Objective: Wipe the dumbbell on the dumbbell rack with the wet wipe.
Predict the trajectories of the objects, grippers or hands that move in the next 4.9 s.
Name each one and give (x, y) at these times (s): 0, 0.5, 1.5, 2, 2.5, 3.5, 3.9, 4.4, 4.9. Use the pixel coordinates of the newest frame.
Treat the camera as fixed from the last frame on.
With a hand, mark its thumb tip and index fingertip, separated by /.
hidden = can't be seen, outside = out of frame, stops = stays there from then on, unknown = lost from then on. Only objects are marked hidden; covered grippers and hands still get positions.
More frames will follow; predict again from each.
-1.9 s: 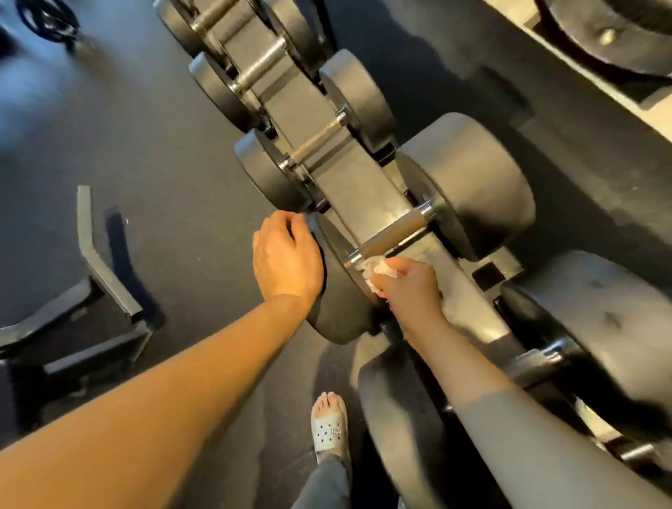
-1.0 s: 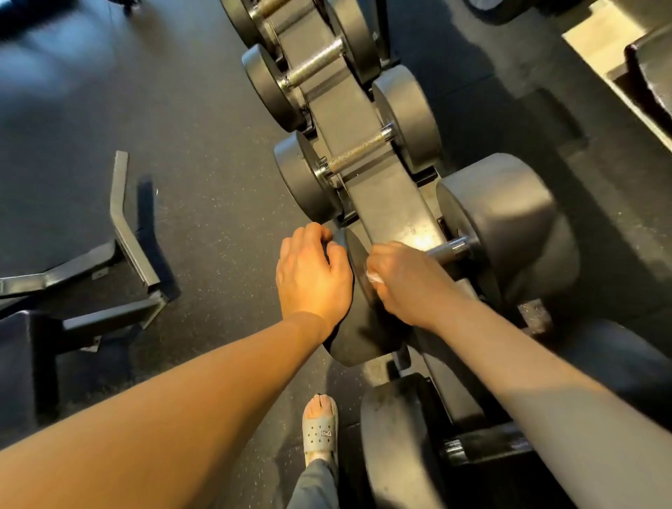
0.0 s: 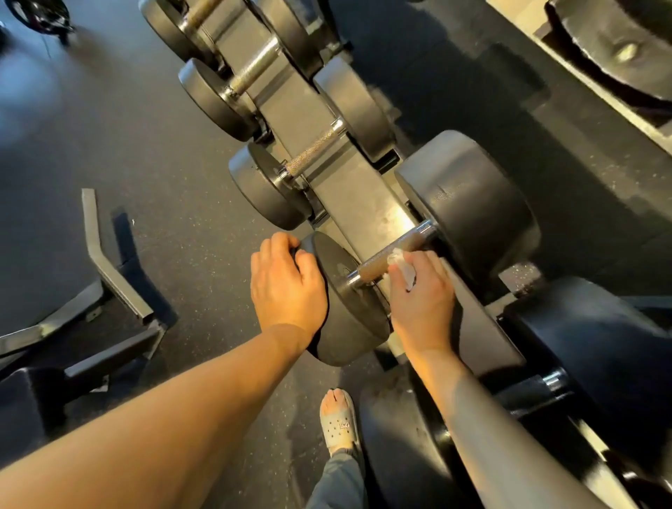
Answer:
white wet wipe: (402, 268) (381, 282) (392, 262) (392, 242) (427, 241) hidden hidden (370, 269) (367, 280)
left hand: (297, 251)/(304, 249) (297, 250)/(303, 249) (301, 250)/(303, 249) (306, 251)/(308, 241) (404, 223)/(417, 229) (420, 226)/(419, 238) (411, 224)/(414, 228) (372, 262)/(358, 266) (382, 269)/(383, 263)
right hand: (395, 266)/(393, 272) (369, 284)/(373, 272) (382, 254)/(386, 260) (385, 235)/(392, 246) (428, 223)/(426, 226) (489, 151)/(504, 130) (487, 141)/(483, 140) stops

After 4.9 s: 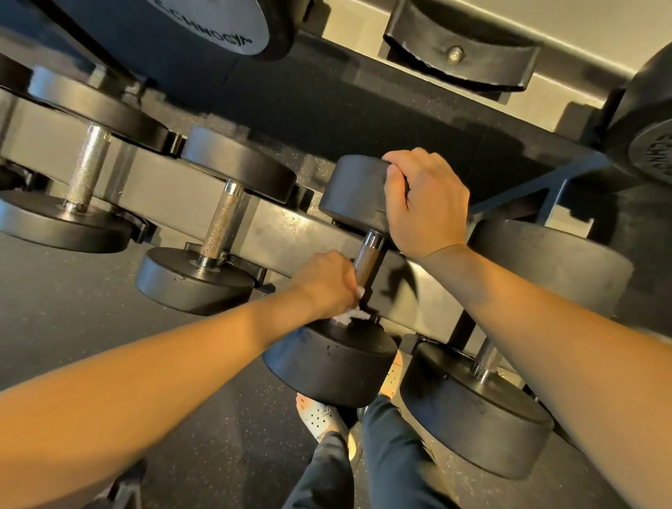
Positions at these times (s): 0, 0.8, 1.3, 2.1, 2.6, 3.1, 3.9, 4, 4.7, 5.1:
white wet wipe: (352, 311) (336, 295) (362, 271) (371, 266) (376, 263) (380, 262) (380, 252) (381, 252) (348, 315) hidden
left hand: (358, 294)/(355, 288) (329, 292)/(341, 293) (343, 266)/(357, 265) (334, 305)/(333, 323) (318, 310)/(327, 326) (319, 311)/(325, 325) (321, 310)/(326, 323) (320, 310)/(325, 323) (321, 311)/(326, 321) (308, 308)/(318, 308)
right hand: (397, 161)/(388, 154) (398, 161)/(388, 155) (402, 277)/(406, 268) (370, 284)/(364, 289) (378, 259)/(371, 252) (384, 253)/(384, 248) (383, 246)/(384, 243) (371, 243)/(364, 239) (343, 311)/(351, 318) (343, 279)/(344, 274)

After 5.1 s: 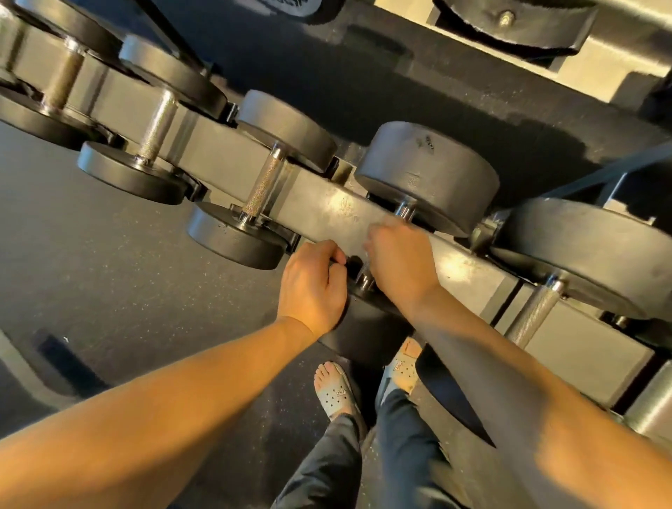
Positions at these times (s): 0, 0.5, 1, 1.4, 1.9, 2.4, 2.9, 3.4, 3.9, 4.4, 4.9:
white wet wipe: hidden hidden hidden (394, 254) (380, 287) (339, 237) (261, 180) (252, 183) (244, 185) (256, 215) (256, 223)
left hand: (334, 264)/(344, 268) (314, 256)/(325, 252) (311, 255)/(321, 262) (311, 256)/(323, 260) (312, 256)/(325, 261) (272, 245)/(280, 234) (177, 219)/(193, 218) (182, 217)/(195, 211) stops
right hand: (371, 247)/(372, 241) (367, 245)/(364, 240) (380, 235)/(376, 220) (402, 246)/(397, 243) (385, 282)/(372, 289) (345, 239)/(328, 241) (262, 171)/(261, 170) (243, 197)/(242, 190) (256, 187)/(255, 186) (256, 221)/(257, 229) (258, 216)/(255, 224)

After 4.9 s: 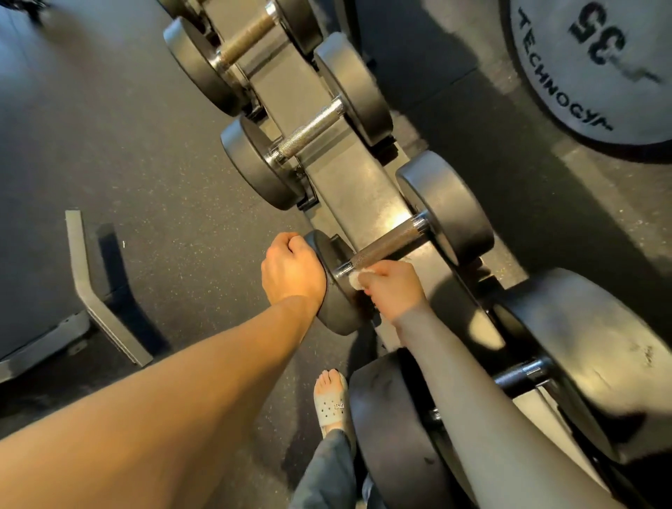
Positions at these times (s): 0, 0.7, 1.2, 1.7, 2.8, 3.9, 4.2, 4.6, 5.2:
white wet wipe: (357, 279) (368, 271) (376, 264) (365, 275) (406, 232) (398, 228) (418, 218) (391, 232) (392, 226)
left hand: (291, 239)/(306, 239) (290, 239)/(305, 242) (291, 240)/(306, 240) (293, 242)/(307, 242) (293, 237)/(302, 236) (397, 224)/(399, 234) (414, 217)/(423, 230) (406, 228)/(404, 249) (387, 219)/(379, 231)
right hand: (362, 273)/(355, 280) (339, 259)/(341, 264) (392, 261)/(386, 256) (372, 280)/(363, 274) (405, 230)/(400, 238) (416, 242)/(400, 232) (453, 153)/(445, 159) (458, 153)/(443, 178) (452, 160)/(441, 179)

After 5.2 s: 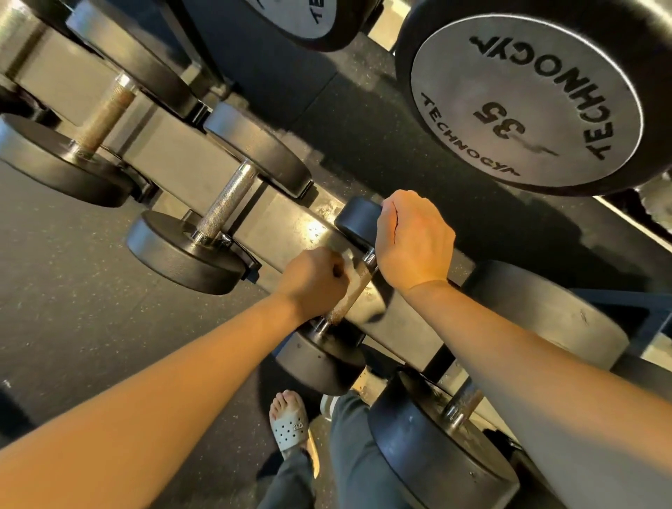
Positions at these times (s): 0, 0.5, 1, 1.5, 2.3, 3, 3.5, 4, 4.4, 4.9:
white wet wipe: (350, 271) (356, 250) (358, 260) (358, 251) (355, 270) (346, 285) (359, 276) (342, 297) (375, 276) (338, 321)
left hand: (341, 265)/(341, 281) (355, 249)/(358, 263) (364, 251)/(361, 255) (351, 247)/(362, 250) (342, 274)/(348, 278) (358, 273)/(350, 274) (363, 276)/(362, 278) (358, 286)/(342, 287) (357, 267)/(371, 264) (292, 302)/(312, 295)
right hand: (387, 203)/(383, 222) (389, 204)/(385, 221) (388, 205)/(384, 222) (387, 204)/(384, 219) (386, 204)/(382, 219) (386, 205)/(385, 220) (389, 204)/(385, 220) (392, 218)/(389, 216) (383, 274)/(375, 285) (332, 328)/(334, 334)

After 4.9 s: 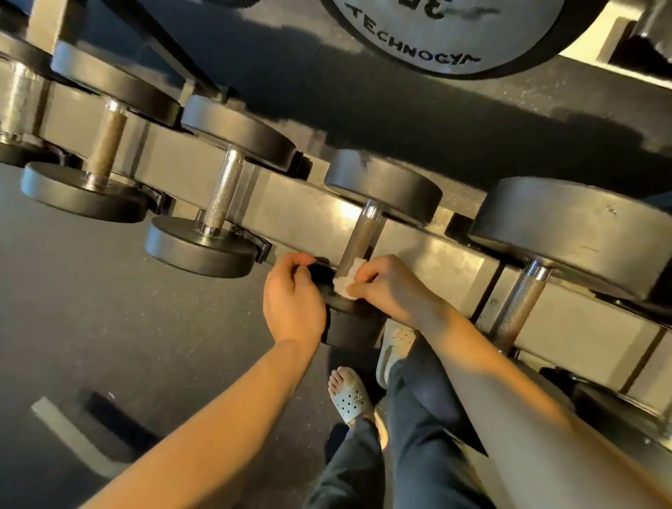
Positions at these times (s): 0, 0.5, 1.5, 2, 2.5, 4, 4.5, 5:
white wet wipe: (350, 280) (358, 287) hidden hidden (354, 270) (204, 212) (218, 233) (207, 233)
left hand: (299, 270)/(316, 259) (290, 275)/(302, 259) (288, 276)/(295, 263) (290, 275)/(299, 262) (287, 273)/(298, 260) (138, 229)/(160, 221) (139, 229)/(150, 222) (138, 227)/(149, 219)
right hand: (346, 288)/(348, 294) (352, 290)/(358, 276) (336, 287)/(332, 296) (332, 285)/(328, 285) (353, 274)/(352, 273) (213, 204)/(217, 210) (192, 221)/(202, 221) (215, 234)/(206, 235)

